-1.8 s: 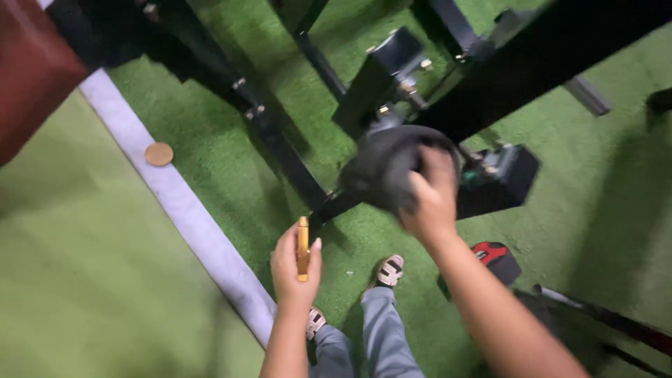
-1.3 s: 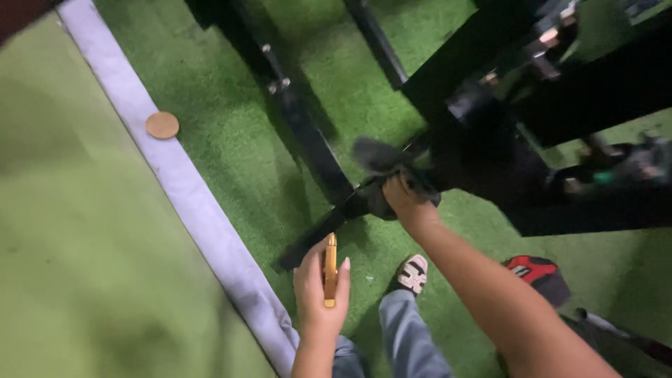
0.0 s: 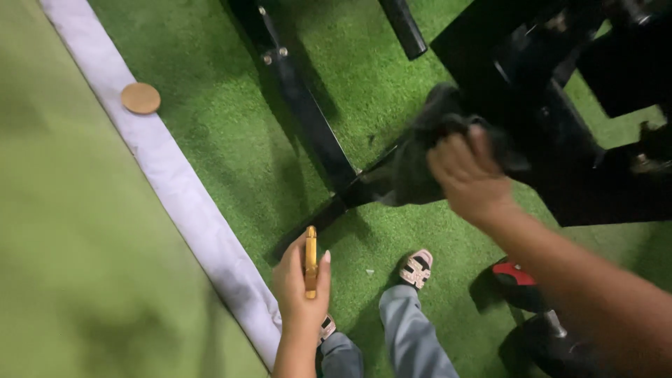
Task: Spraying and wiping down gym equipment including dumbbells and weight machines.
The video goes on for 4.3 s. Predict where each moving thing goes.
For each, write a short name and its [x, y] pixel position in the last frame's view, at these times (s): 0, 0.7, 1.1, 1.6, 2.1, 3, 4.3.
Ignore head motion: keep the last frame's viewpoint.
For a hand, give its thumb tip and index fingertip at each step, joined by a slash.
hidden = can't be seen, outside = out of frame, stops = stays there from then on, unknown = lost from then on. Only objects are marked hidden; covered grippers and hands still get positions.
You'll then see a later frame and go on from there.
gold spray bottle: [311, 265] [296, 272] [283, 269] [284, 265] [291, 277] [375, 286] [278, 177]
dark grey cleaning cloth: [441, 147] [365, 193] [309, 245] [340, 207] [319, 255] [465, 144] [350, 123]
left hand: [326, 252]/[309, 233] [306, 264]/[292, 244] [295, 260]/[282, 242] [295, 257]/[280, 241] [302, 267]/[283, 246] [382, 243]/[377, 197] [287, 159]/[278, 143]
right hand: [446, 174]/[436, 154] [369, 221]/[350, 200] [295, 278]/[285, 259] [336, 242]/[324, 214] [329, 251]/[323, 244] [546, 115]/[484, 107] [340, 125]/[352, 99]

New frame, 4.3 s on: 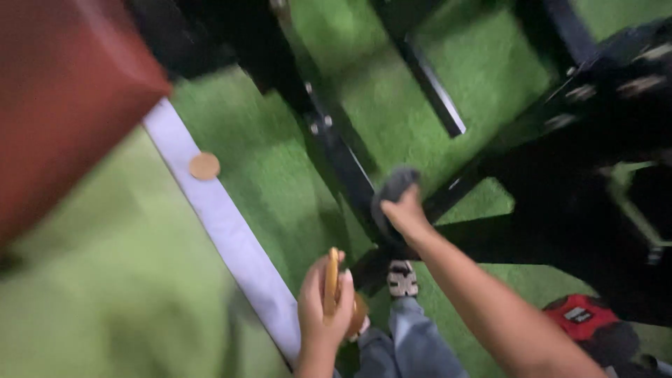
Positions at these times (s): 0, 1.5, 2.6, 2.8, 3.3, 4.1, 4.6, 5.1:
gold spray bottle: [338, 294] [319, 249] [323, 249] [322, 255] [324, 254] [348, 262] [356, 272] [366, 271]
dark grey cleaning cloth: [395, 202] [365, 190] [357, 217] [368, 214] [366, 190] [456, 217] [450, 249] [456, 254]
left hand: [347, 276]/[337, 257] [330, 238]/[321, 222] [334, 243]/[323, 229] [334, 246]/[323, 230] [337, 246]/[328, 231] [359, 254]/[349, 237] [367, 262]/[358, 247] [378, 264]/[370, 246]
right hand: [385, 204]/[398, 177] [354, 214]/[350, 189] [358, 237]/[347, 218] [358, 232]/[353, 207] [361, 216]/[372, 186] [433, 212]/[443, 199] [425, 249]/[444, 236] [464, 236]/[487, 232]

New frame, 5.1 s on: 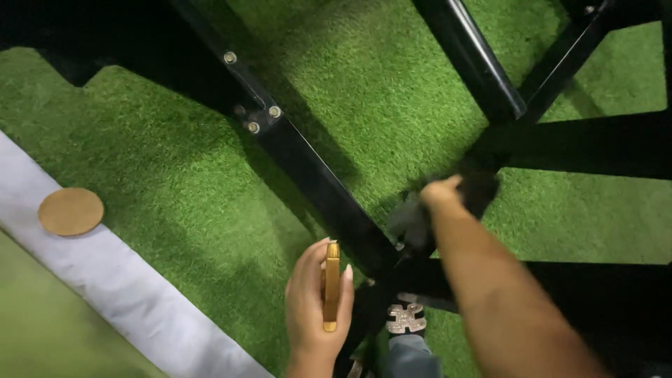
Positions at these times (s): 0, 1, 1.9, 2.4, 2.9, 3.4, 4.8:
gold spray bottle: [331, 288] [359, 303] hidden hidden hidden hidden hidden
dark grey cleaning cloth: [441, 208] [383, 229] [637, 224] outside hidden hidden hidden
left hand: [347, 270]/[328, 246] [382, 287]/[358, 255] unknown
right hand: [446, 185]/[471, 175] [388, 258]/[380, 243] outside unknown

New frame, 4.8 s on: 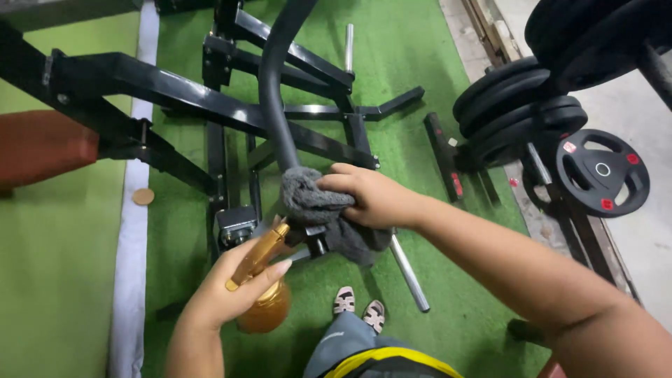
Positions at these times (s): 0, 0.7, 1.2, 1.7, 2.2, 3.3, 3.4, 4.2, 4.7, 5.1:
gold spray bottle: [262, 283] [281, 277] [358, 279] [392, 302] [409, 304] [382, 257] [382, 266] [384, 261] [382, 263] [380, 254]
dark grey cleaning cloth: [328, 210] [337, 213] [353, 199] [376, 201] [384, 223] [327, 86] [324, 102] [346, 171] [338, 165] [336, 104]
left hand: [284, 267]/[285, 245] [299, 257]/[290, 231] [348, 257]/[316, 245] [392, 269]/[357, 254] [398, 265]/[373, 259] [358, 214]/[339, 214] [351, 225]/[336, 225] [363, 234]/[339, 230] [358, 237]/[340, 231] [355, 220]/[335, 214]
right hand: [346, 210]/[316, 186] [364, 219]/[330, 195] [371, 208]/[347, 185] [390, 207]/[370, 180] [386, 208]/[364, 198] [346, 106]/[317, 82] [337, 125]/[313, 88] [360, 194]/[339, 197] [337, 184]/[314, 184] [353, 130]/[332, 117]

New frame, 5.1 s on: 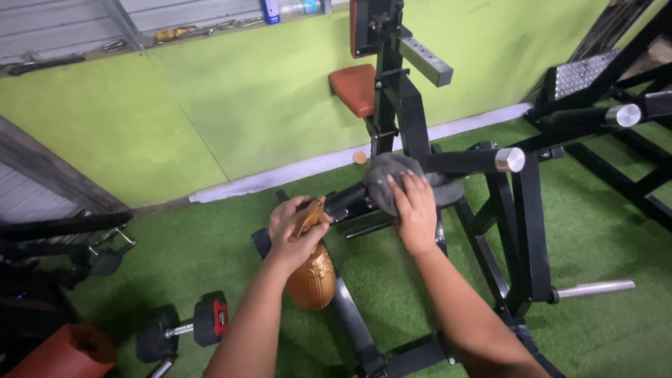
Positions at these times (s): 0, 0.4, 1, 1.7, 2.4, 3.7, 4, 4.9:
gold spray bottle: [311, 260] [357, 246] [378, 248] [357, 242] [356, 245] [348, 248] [350, 247] [350, 258]
dark grey cleaning cloth: [404, 181] [522, 194] [418, 216] [402, 191] [487, 183] [479, 189] [471, 168] [391, 227]
left hand: [326, 229]/[325, 213] [375, 218]/[373, 209] [400, 219]/[398, 209] [375, 217]/[371, 203] [375, 219]/[371, 207] [367, 220]/[363, 205] [368, 220]/[361, 202] [372, 234]/[368, 210]
right hand: [400, 208]/[391, 181] [548, 196]/[529, 174] [445, 191]/[450, 180] [407, 185]/[412, 176] [455, 168]/[470, 166] [472, 151]/[457, 137] [465, 141]/[457, 139] [373, 203]/[358, 202]

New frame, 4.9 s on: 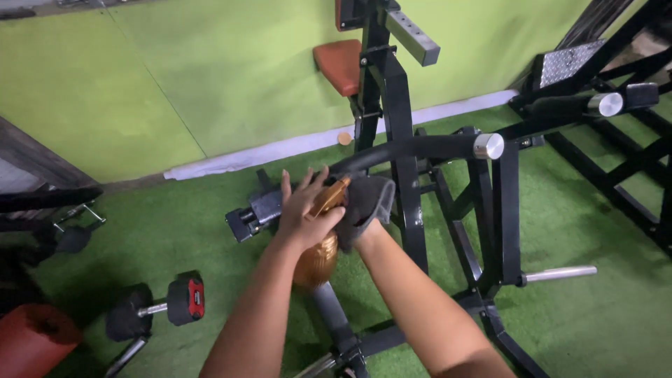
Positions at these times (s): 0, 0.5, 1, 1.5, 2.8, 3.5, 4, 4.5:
gold spray bottle: [319, 237] [266, 278] [265, 273] [260, 274] [258, 296] [273, 299] [289, 314] [319, 312]
dark grey cleaning cloth: [365, 205] [372, 135] [324, 173] [332, 213] [301, 235] [310, 253] [362, 294] [408, 293]
left hand: [343, 213]/[340, 188] [271, 255]/[271, 237] [273, 255]/[271, 238] [260, 256]/[257, 239] [255, 280]/[252, 266] [275, 282]/[275, 269] [293, 299]/[293, 284] [327, 297]/[326, 284]
right hand: [347, 180]/[331, 179] [361, 130]/[372, 121] [322, 183]/[327, 164] [338, 191]/[335, 184] [300, 210]/[305, 205] [317, 242]/[325, 240] [352, 293]/[374, 289] [407, 299]/[413, 288]

